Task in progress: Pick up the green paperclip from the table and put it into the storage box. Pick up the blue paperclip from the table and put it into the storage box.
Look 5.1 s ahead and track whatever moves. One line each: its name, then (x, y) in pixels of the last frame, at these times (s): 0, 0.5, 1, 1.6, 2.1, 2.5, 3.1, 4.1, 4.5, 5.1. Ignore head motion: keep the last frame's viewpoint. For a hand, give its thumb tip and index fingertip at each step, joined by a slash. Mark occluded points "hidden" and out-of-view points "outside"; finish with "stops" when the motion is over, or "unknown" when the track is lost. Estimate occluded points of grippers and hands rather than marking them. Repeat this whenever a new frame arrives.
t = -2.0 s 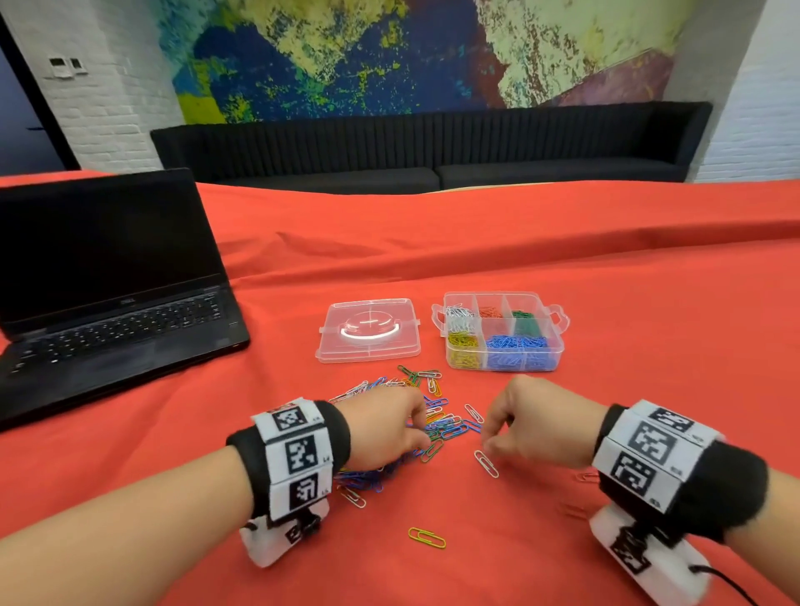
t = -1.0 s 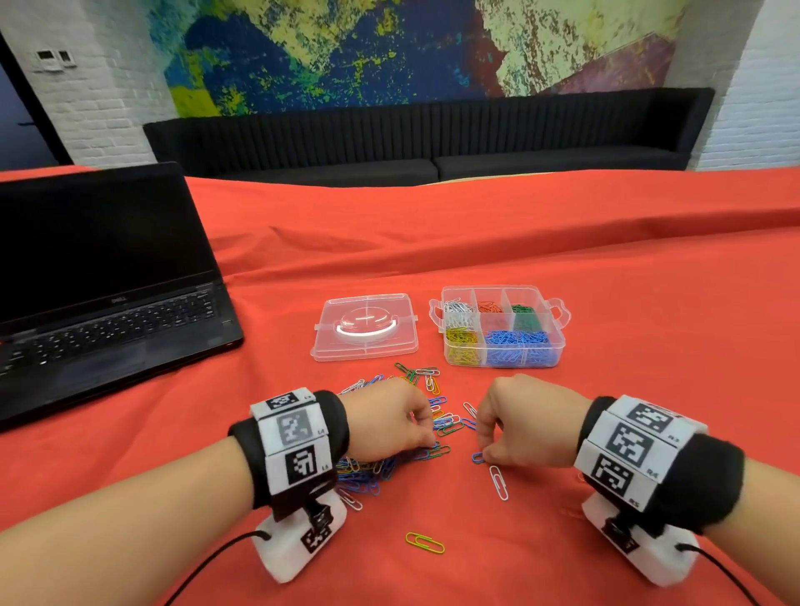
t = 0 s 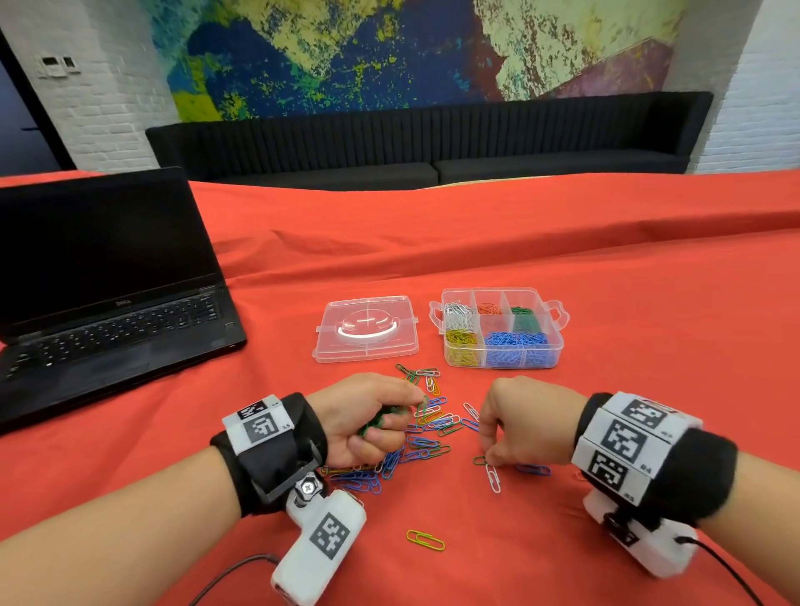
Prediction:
bunch of green paperclips: hidden (505, 395) hidden hidden hidden hidden (544, 304) (583, 282) (536, 290) hidden
left hand: (420, 397)/(407, 405) (403, 382)/(393, 395) (412, 437)/(404, 443) (423, 438)/(411, 429) (420, 423)/(416, 429) (402, 408)/(397, 410) (463, 300)/(453, 297) (526, 239)/(535, 273) (486, 269)/(490, 274) (461, 422)/(465, 420)
right hand: (485, 451)/(486, 448) (499, 380)/(493, 382) (470, 415)/(460, 436) (453, 430)/(441, 428) (452, 438)/(464, 443) (451, 452)/(460, 447) (541, 309)/(554, 316) (580, 262)/(570, 263) (536, 250)/(522, 261) (538, 342)/(523, 343)

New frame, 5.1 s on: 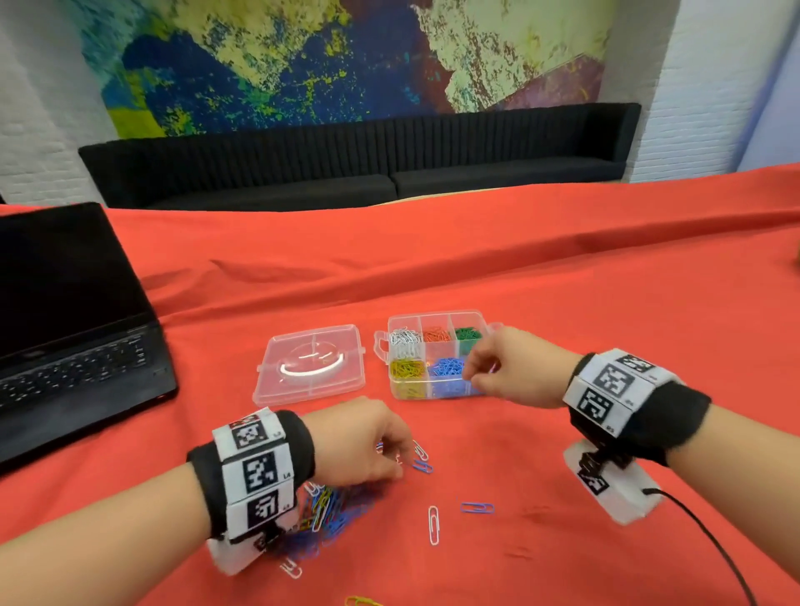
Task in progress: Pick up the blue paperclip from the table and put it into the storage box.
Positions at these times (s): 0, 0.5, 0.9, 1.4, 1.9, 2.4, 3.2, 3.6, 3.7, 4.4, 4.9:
bunch of blue paperclips: hidden hidden hidden hidden (345, 479) (291, 487) (269, 499) (235, 499) hidden hidden hidden
left hand: (402, 467)/(406, 464) (385, 530)/(386, 498) (327, 520)/(328, 488) (349, 514)/(345, 515) (349, 472)/(348, 467) (295, 475)/(316, 467) (293, 470)/(314, 461) (251, 468)/(281, 471) (252, 479)/(280, 491) (267, 537)/(257, 542) (290, 552)/(279, 549)
right hand: (477, 373)/(463, 374) (504, 561)/(511, 503) (465, 515)/(469, 510) (435, 468)/(419, 488) (417, 493)/(420, 494) (387, 458)/(384, 459) (389, 490)/(397, 500) (357, 510)/(366, 514) (363, 524)/(371, 519) (355, 479)/(351, 484) (354, 514)/(351, 510)

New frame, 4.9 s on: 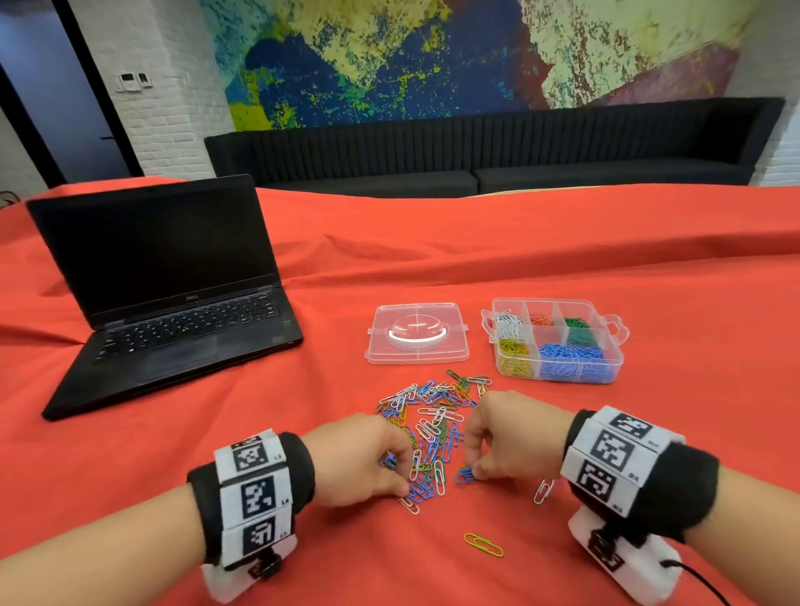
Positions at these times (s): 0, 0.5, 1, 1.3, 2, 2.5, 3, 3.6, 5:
bunch of blue paperclips: hidden hidden hidden hidden hidden (374, 418) (361, 421) (345, 424) (369, 422)
bunch of blue paperclips: hidden hidden hidden hidden hidden hidden (556, 430) (542, 440) hidden
left hand: (413, 484)/(402, 480) (412, 483)/(413, 478) (412, 488)/(409, 485) (407, 476)/(401, 483) (404, 487)/(393, 487) (396, 403)/(383, 418) (478, 481)/(467, 466) (390, 390)/(362, 418) (392, 411)/(390, 414)
right hand: (471, 464)/(466, 461) (487, 471)/(475, 468) (489, 479)/(488, 483) (483, 485)/(485, 479) (496, 482)/(498, 483) (512, 490)/(516, 488) (569, 440)/(553, 430) (517, 434)/(494, 422) (470, 426)/(465, 424)

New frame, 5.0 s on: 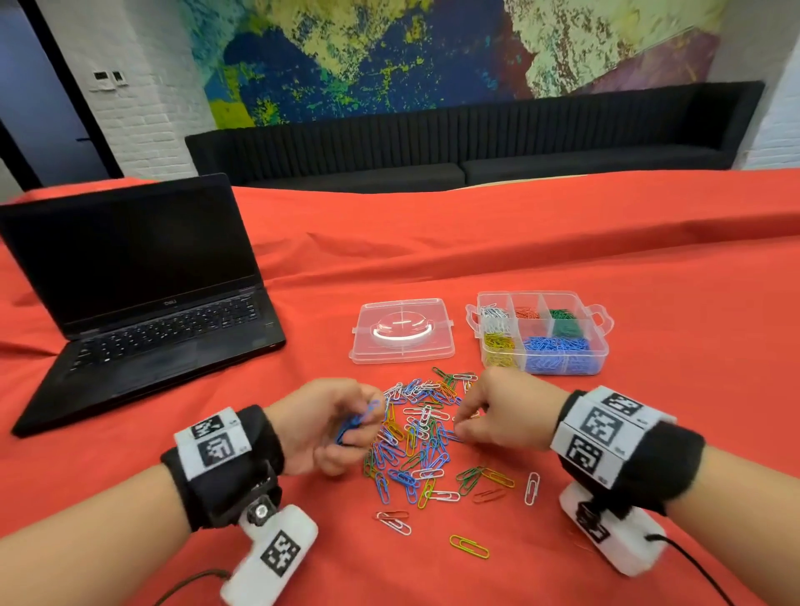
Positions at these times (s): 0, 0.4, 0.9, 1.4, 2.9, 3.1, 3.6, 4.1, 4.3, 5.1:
bunch of blue paperclips: (349, 426) (342, 426) (333, 427) (324, 428) hidden (320, 431) hidden hidden hidden hidden
left hand: (373, 414)/(370, 417) (398, 430)/(384, 449) (394, 471)/(388, 470) (363, 392)/(341, 423) (363, 425)/(367, 446) (361, 395)/(337, 429) (389, 452)/(400, 437) (394, 444)/(394, 445) (395, 440)/(395, 449) (393, 443)/(379, 449)
right hand: (455, 425)/(450, 423) (478, 429)/(485, 427) (434, 471)/(422, 471) (448, 459)/(454, 449) (467, 418)/(466, 423) (445, 420)/(447, 430) (446, 456)/(461, 450) (446, 466)/(462, 463) (455, 429)/(466, 431) (440, 463)/(433, 454)

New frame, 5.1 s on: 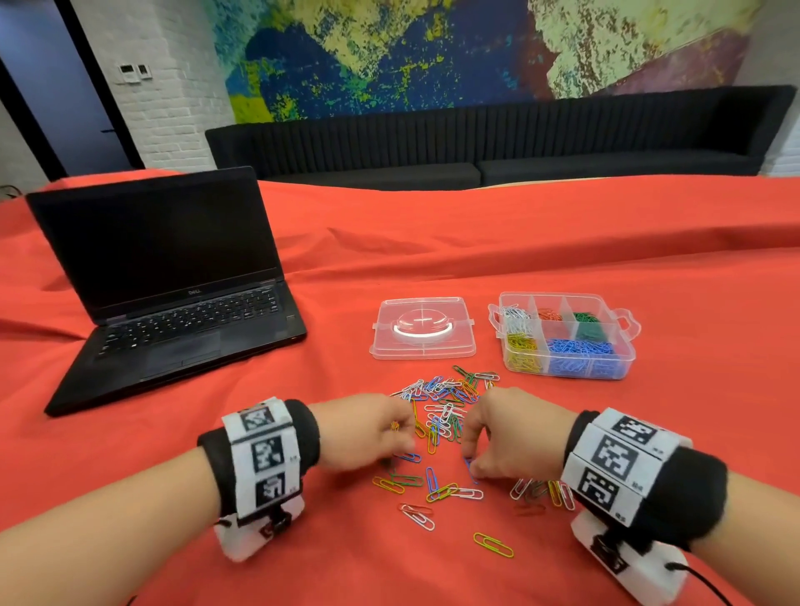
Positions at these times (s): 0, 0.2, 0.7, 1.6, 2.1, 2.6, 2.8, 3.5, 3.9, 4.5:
left hand: (416, 440)/(402, 445) (405, 457)/(402, 451) (408, 450)/(402, 450) (432, 470)/(436, 467) (420, 473)/(422, 464) (421, 426)/(404, 439) (408, 375)/(398, 389) (479, 404)/(479, 398) (474, 407)/(476, 407) (501, 407)/(493, 391)
right hand: (462, 461)/(455, 452) (463, 470)/(460, 454) (481, 464)/(499, 463) (493, 399)/(488, 409) (471, 425)/(480, 419) (494, 459)/(500, 460) (496, 442)/(509, 443) (521, 385)/(525, 405) (519, 431)/(507, 429) (538, 439)/(559, 446)

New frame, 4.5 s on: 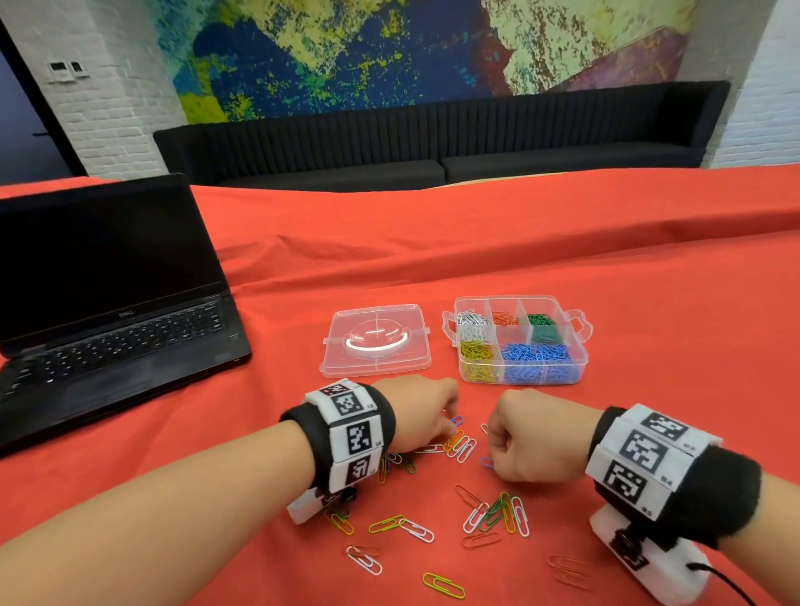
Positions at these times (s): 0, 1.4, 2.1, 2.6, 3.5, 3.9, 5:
bunch of blue paperclips: hidden hidden (309, 371) (315, 377) (326, 386) (325, 380) (477, 332)
left hand: (456, 423)/(449, 406) (410, 410)/(408, 410) (341, 333)/(335, 356) (365, 418)/(360, 410) (346, 393)/(339, 398) (342, 389)/(336, 391) (510, 287)/(515, 310)
right hand: (493, 458)/(513, 465) (441, 425)/(446, 423) (390, 400)/(382, 406) (387, 416)/(384, 418) (380, 373)/(381, 386) (390, 390)/(397, 393) (576, 291)/(580, 297)

